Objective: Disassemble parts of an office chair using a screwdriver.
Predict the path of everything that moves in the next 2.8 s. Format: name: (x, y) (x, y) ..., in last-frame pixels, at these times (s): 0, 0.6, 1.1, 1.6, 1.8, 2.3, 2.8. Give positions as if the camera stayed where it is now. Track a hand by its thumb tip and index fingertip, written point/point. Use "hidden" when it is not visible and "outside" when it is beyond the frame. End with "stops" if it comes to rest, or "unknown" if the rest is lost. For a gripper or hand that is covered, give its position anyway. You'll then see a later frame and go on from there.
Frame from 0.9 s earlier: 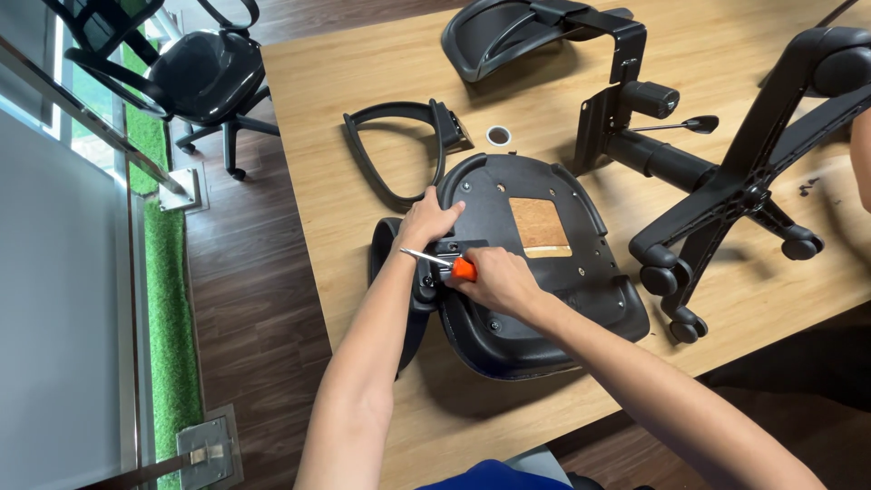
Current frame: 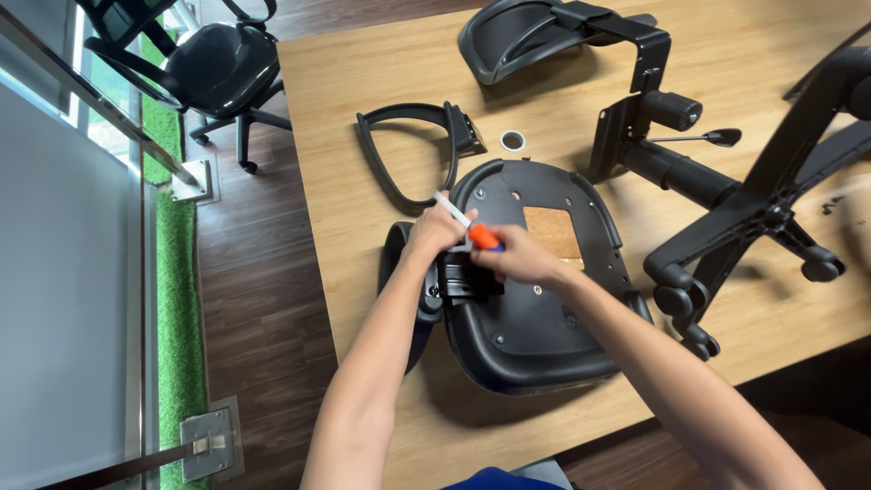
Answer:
orange-handled screwdriver: (476, 231) (544, 137) (531, 150) (534, 144) (523, 131) (466, 244) (461, 271)
left hand: (476, 212)/(446, 197) (466, 210)/(441, 190) (462, 204)/(436, 182) (460, 211)/(432, 191) (463, 211)/(435, 187) (469, 214)/(443, 196) (467, 237)/(444, 218)
right hand: (473, 258)/(475, 255) (534, 154)/(535, 153) (531, 165)/(536, 160) (534, 157)/(534, 154) (519, 143)/(520, 140) (463, 288)/(473, 251) (474, 315)/(466, 273)

